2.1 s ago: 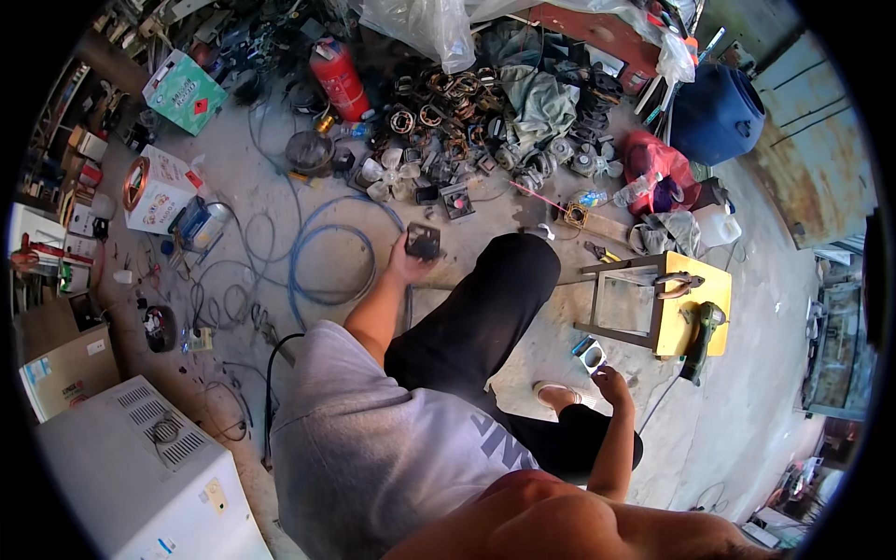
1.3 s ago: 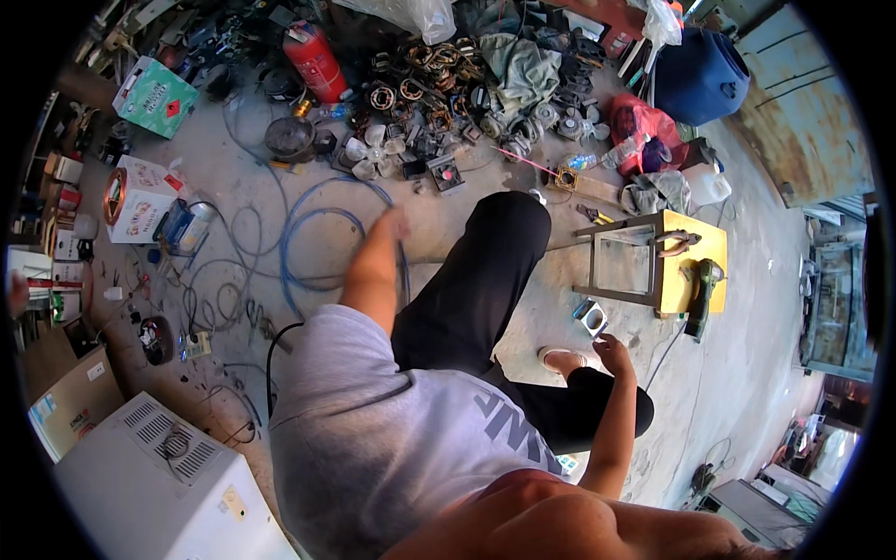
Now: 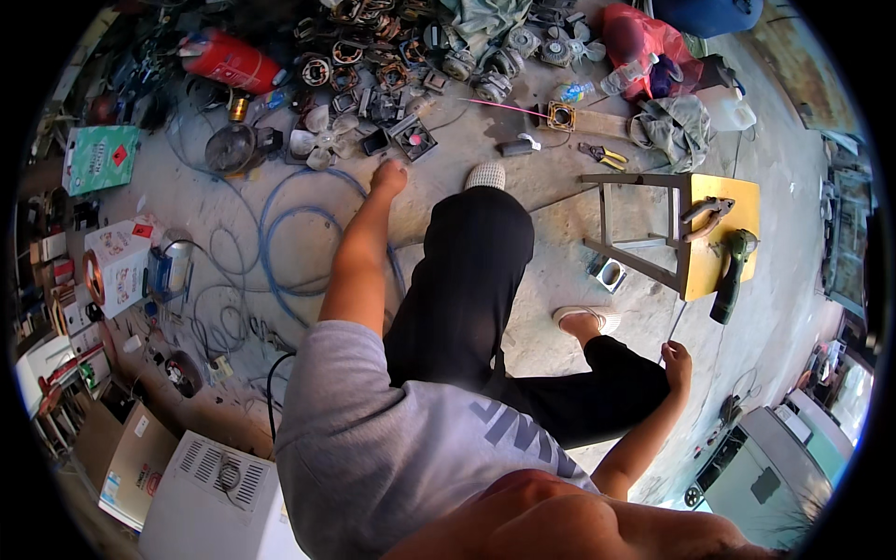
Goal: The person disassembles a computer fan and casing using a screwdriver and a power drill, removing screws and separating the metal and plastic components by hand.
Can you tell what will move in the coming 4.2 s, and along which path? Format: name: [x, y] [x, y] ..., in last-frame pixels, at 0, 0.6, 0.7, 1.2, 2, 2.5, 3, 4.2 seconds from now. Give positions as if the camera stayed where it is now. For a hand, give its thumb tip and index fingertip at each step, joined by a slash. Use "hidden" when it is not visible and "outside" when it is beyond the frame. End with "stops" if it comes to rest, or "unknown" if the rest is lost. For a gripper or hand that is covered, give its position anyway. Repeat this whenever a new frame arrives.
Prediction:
computer fan in metal bracket: [413, 137] [413, 137] [410, 145] [422, 154] [720, 165] [724, 247] [753, 252] [745, 252]
pliers with dark handles: [707, 216] [707, 216] [707, 216] [707, 216] [707, 216] [707, 216] [707, 216] [688, 189]
left hand: [403, 169]/[397, 168] [396, 147]/[384, 123] [396, 143]/[388, 128] [411, 156]/[409, 152] [689, 116]/[689, 102] [715, 199]/[716, 187] [717, 164]/[707, 146] [701, 197]/[697, 164]
right hand: [665, 345]/[669, 342] [667, 338]/[672, 337] [667, 337]/[672, 336] [661, 329]/[666, 326] [768, 256]/[761, 226] [735, 265]/[707, 230] [762, 281]/[739, 248] [762, 278]/[742, 250]

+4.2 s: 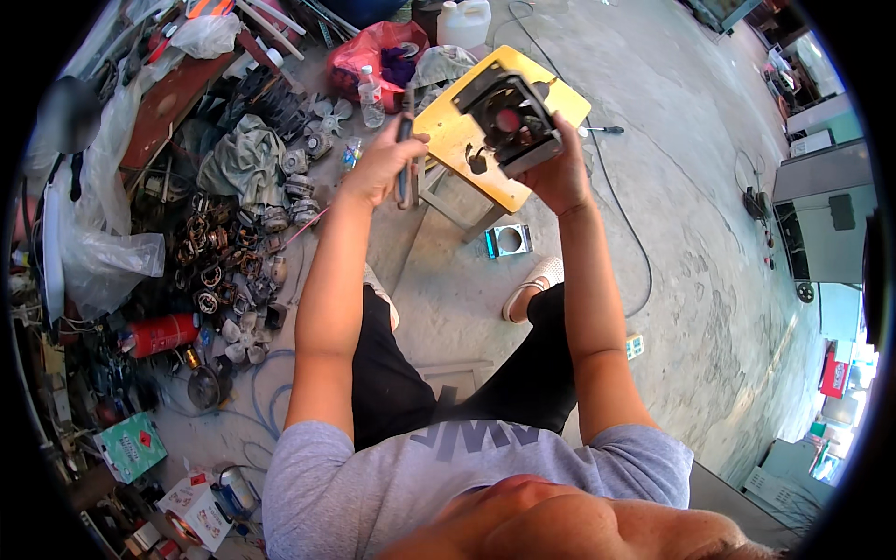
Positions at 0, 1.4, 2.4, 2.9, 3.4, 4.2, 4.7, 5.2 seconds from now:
computer fan in metal bracket: [510, 120] [443, 135] [424, 168] [418, 175] [421, 190] [439, 192] [445, 197] [558, 96]
pliers with dark handles: [406, 151] [451, 128] stops
left hand: [424, 141]/[415, 117] [412, 123]/[412, 125] [400, 122]/[387, 140] [384, 128]/[377, 155] [366, 134]/[361, 168] [382, 131]/[374, 174] [393, 118]/[395, 155] [460, 161]/[441, 126]
right hand: [559, 112]/[515, 120] [473, 146]/[470, 139] [437, 185]/[439, 184] [436, 196]/[436, 189] [446, 217]/[441, 199] [471, 210]/[464, 199] [478, 175]/[446, 184] [608, 109]/[552, 95]

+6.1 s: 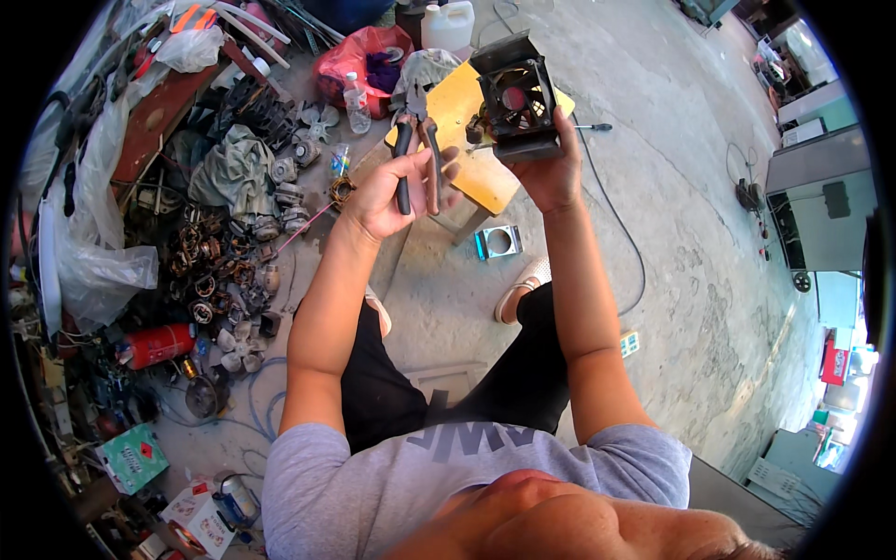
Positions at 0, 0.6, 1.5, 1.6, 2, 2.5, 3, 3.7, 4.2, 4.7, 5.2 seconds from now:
computer fan in metal bracket: [515, 98] [489, 94] [472, 102] [471, 103] [474, 102] [472, 103] [452, 106] [432, 112] stops
pliers with dark handles: [417, 147] [440, 142] [430, 145] [429, 146] [430, 147] [430, 148] [410, 148] [387, 151] stops
green and black cordless drill: [520, 130] [520, 130] [520, 130] [520, 130] [520, 130] [520, 130] [520, 130] [523, 108] [540, 156] [546, 162] [548, 164]
left hand: [421, 149]/[437, 133] [446, 175]/[446, 137] [433, 170]/[435, 136] [432, 168]/[434, 135] [434, 170]/[436, 137] [435, 169]/[435, 137] [413, 163]/[429, 171] [390, 168]/[399, 163] [386, 173]/[392, 172] [385, 172]/[392, 170] [386, 170]/[390, 163]
right hand: [562, 107]/[516, 97] [486, 118]/[507, 92] [461, 129]/[497, 93] [461, 129]/[498, 92] [463, 128]/[500, 94] [459, 130]/[500, 92] [484, 120]/[501, 100] [519, 130]/[544, 109] [507, 171]/[503, 167] [516, 177]/[511, 176] [517, 177]/[511, 174]

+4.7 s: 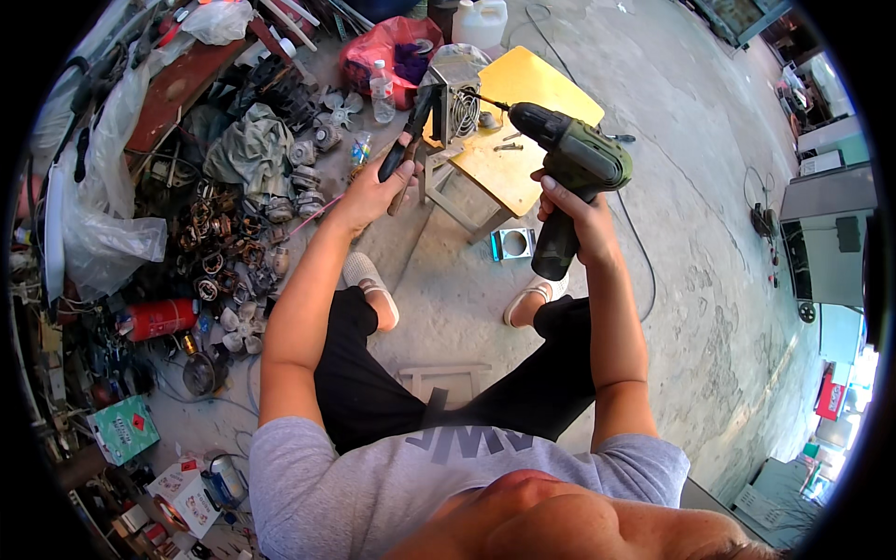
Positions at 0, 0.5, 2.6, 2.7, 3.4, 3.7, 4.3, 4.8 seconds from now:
computer fan in metal bracket: [455, 104] [458, 105] [470, 93] [470, 94] [468, 92] [469, 93] [481, 99] [481, 98]
pliers with dark handles: [407, 139] [409, 137] [416, 138] [416, 139] [414, 140] [415, 142] [428, 142] [432, 142]
green and black cordless drill: [575, 168] [579, 170] [581, 179] [579, 180] [579, 183] [590, 181] [551, 121] [552, 130]
left hand: [409, 162]/[416, 161] [410, 161]/[415, 155] [416, 164]/[422, 161] [416, 165]/[423, 161] [414, 167]/[420, 161] [413, 170]/[417, 155] [423, 174]/[423, 152] [429, 172]/[428, 147]
right hand: [545, 180]/[538, 178] [546, 180]/[539, 177] [549, 191]/[549, 191] [547, 192]/[547, 192] [549, 195]/[547, 198] [563, 185]/[556, 186] [551, 143]/[567, 119] [497, 106]/[489, 129]

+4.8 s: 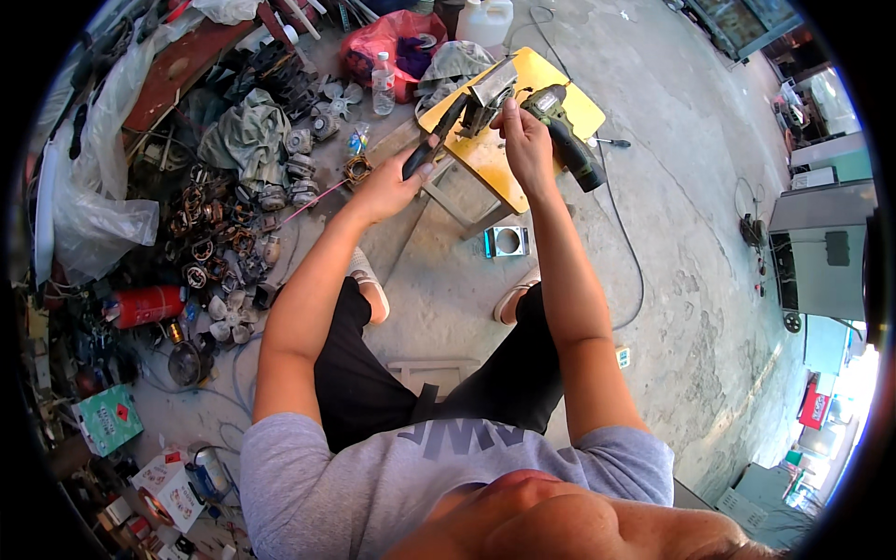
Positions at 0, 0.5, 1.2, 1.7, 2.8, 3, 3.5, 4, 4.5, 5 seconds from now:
computer fan in metal bracket: [489, 95] [488, 95] [490, 95] [486, 95] [478, 89] [473, 91] [493, 96] [557, 93] [563, 94] [503, 94]
pliers with dark handles: [437, 136] [436, 136] [436, 138] [435, 137] [433, 135] [429, 136] [446, 140] [456, 147] [472, 166] [450, 138]
long thin screw: hidden hidden [483, 108] hidden [502, 103] [517, 124] [515, 134] [513, 143] stops
left hand: [433, 165]/[433, 140] [433, 167]/[430, 156] [434, 168]/[434, 146] [433, 168]/[431, 164] [433, 168]/[434, 164] [432, 162]/[433, 160] [442, 173]/[445, 149] [452, 176]/[456, 165] [472, 168]/[489, 168] [457, 144]/[462, 132]
right hand: [505, 104]/[494, 127] [494, 103]/[484, 121] [491, 111]/[499, 117] [489, 104]/[493, 121] [511, 106]/[512, 106] [524, 122]/[532, 122] [463, 130]/[518, 95] [543, 104]/[557, 98] [545, 112]/[563, 107] [492, 134]/[521, 101]

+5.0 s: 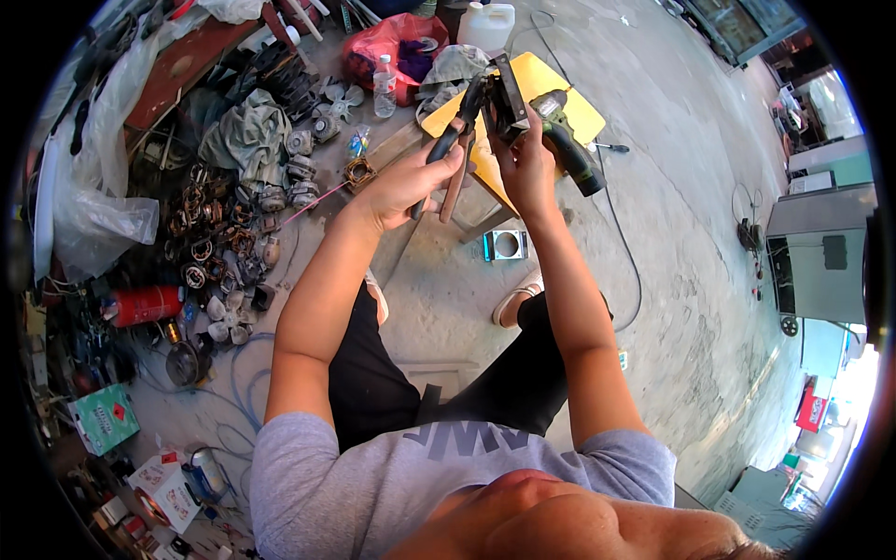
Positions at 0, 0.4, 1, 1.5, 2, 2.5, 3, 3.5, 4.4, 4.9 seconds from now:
computer fan in metal bracket: [507, 98] [495, 99] [485, 102] [477, 108] [462, 111] stops
pliers with dark handles: [454, 140] [452, 134] [445, 144] [438, 146] [427, 150] [416, 146] stops
green and black cordless drill: [564, 137] [564, 137] [564, 137] [564, 137] [553, 127] [564, 110] [567, 173] [574, 177] stops
left hand: [461, 146]/[465, 135] [462, 148]/[464, 132] [462, 146]/[468, 141] [459, 146]/[466, 149] [444, 150]/[447, 138] [427, 156]/[431, 162] [427, 159]/[428, 147] [429, 154]/[433, 153] [427, 159]/[429, 155] [423, 160]/[425, 142]
right hand: [495, 137]/[524, 105] [488, 139]/[512, 104] [486, 137]/[507, 102] [482, 144]/[501, 109] [528, 142]/[548, 110] [550, 134]/[570, 121] [537, 183]/[535, 178] [544, 183]/[545, 184] [548, 183]/[541, 182] [549, 184]/[546, 189]

